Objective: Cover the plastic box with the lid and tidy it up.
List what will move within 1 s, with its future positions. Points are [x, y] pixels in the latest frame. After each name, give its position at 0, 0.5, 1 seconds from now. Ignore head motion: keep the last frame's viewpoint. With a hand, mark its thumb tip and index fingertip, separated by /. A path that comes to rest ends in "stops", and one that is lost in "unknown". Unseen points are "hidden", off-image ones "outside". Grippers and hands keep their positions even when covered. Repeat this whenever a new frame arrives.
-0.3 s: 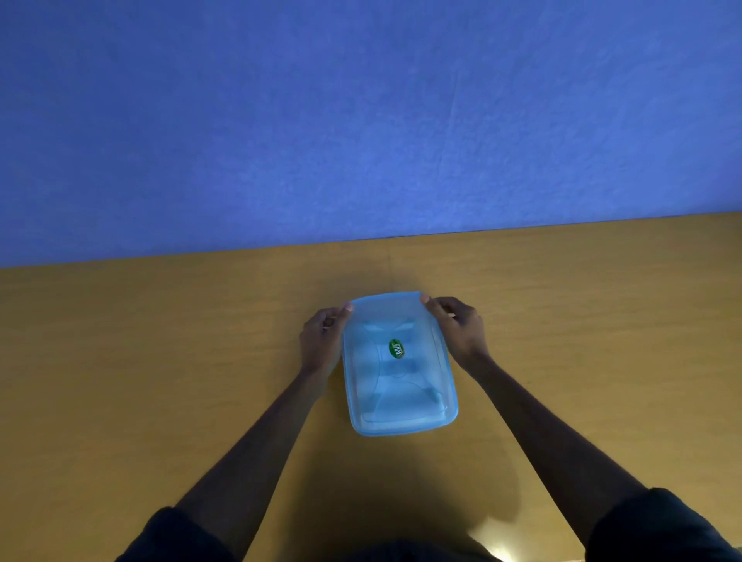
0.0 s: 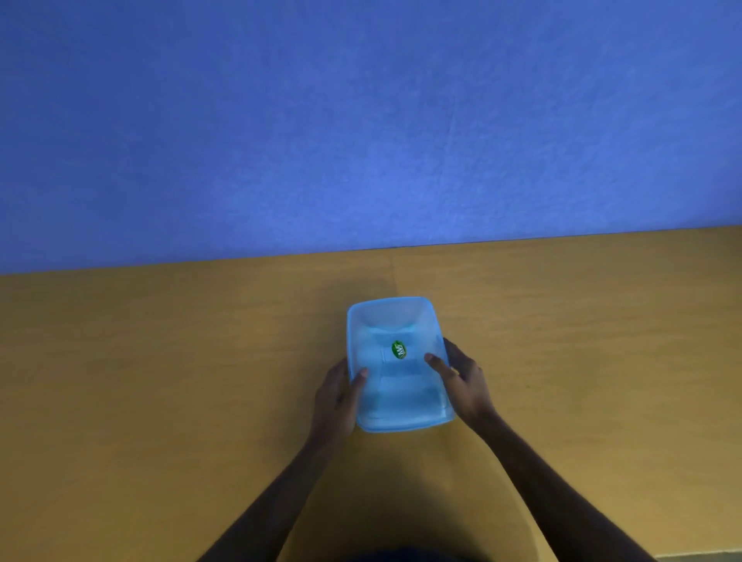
plastic box with blue lid: [399, 364] [385, 294] [385, 280]
left hand: [366, 372]/[365, 362] [346, 297]/[346, 289] [345, 281]/[352, 278]
right hand: [429, 356]/[428, 339] [412, 287]/[427, 270] [408, 268]/[422, 256]

